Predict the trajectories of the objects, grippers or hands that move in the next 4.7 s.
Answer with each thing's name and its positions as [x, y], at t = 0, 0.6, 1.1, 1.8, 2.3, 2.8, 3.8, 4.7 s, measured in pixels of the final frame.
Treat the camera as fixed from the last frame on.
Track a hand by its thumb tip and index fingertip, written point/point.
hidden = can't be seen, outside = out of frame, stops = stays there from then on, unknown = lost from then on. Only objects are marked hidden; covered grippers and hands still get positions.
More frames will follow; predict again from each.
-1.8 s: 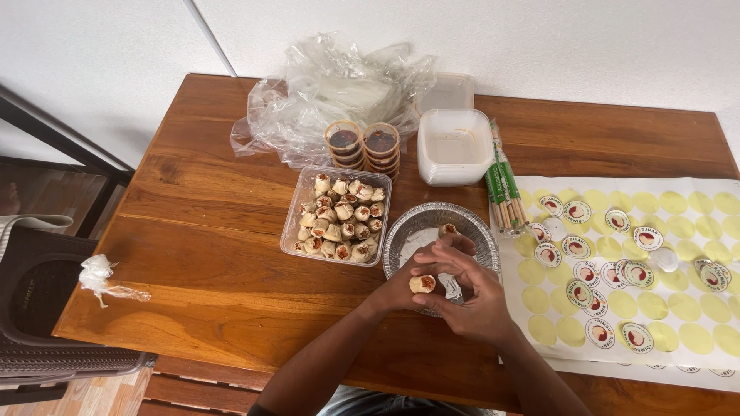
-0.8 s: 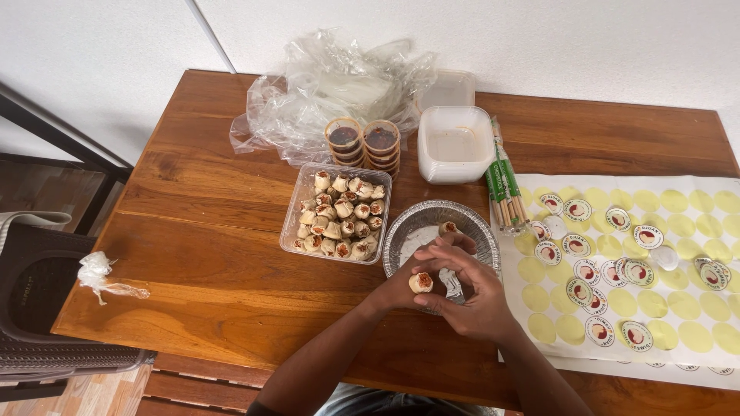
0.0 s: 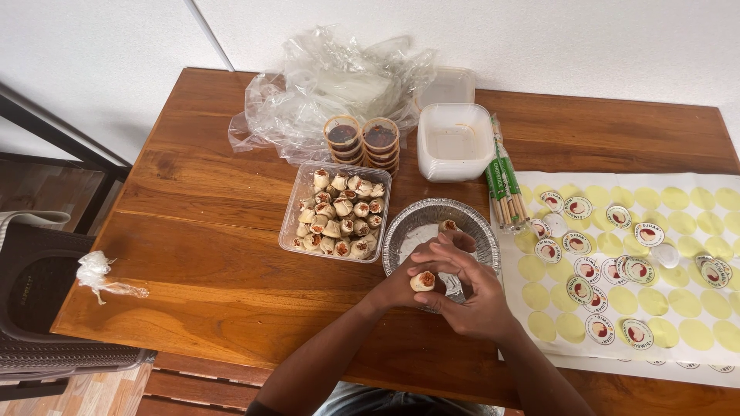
right hand: [416, 298]/[431, 245] [413, 299]/[420, 249] [419, 299]/[422, 249] [416, 298]/[427, 250] [414, 295]/[427, 252] [412, 296]/[420, 266] stops

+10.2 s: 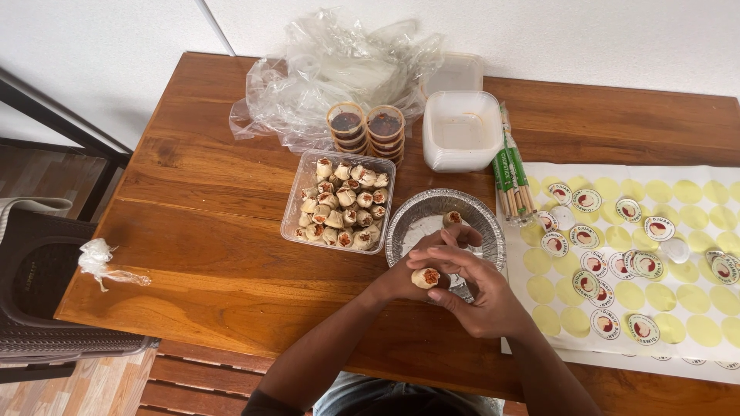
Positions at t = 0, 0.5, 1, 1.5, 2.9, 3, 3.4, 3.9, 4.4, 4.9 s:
left hand: [456, 280]/[474, 248] [458, 280]/[475, 248] [459, 280]/[477, 248] [458, 281]/[476, 249] [459, 282]/[477, 251] [459, 282]/[479, 252] [457, 293]/[477, 245] [458, 289]/[472, 230] [462, 283]/[471, 234] [458, 288]/[476, 242]
right hand: [423, 294]/[423, 253] [421, 298]/[425, 256] [417, 296]/[424, 258] [422, 299]/[430, 249] [416, 299]/[429, 259] [420, 299]/[428, 257] [418, 296]/[433, 254] [427, 286]/[432, 240] stops

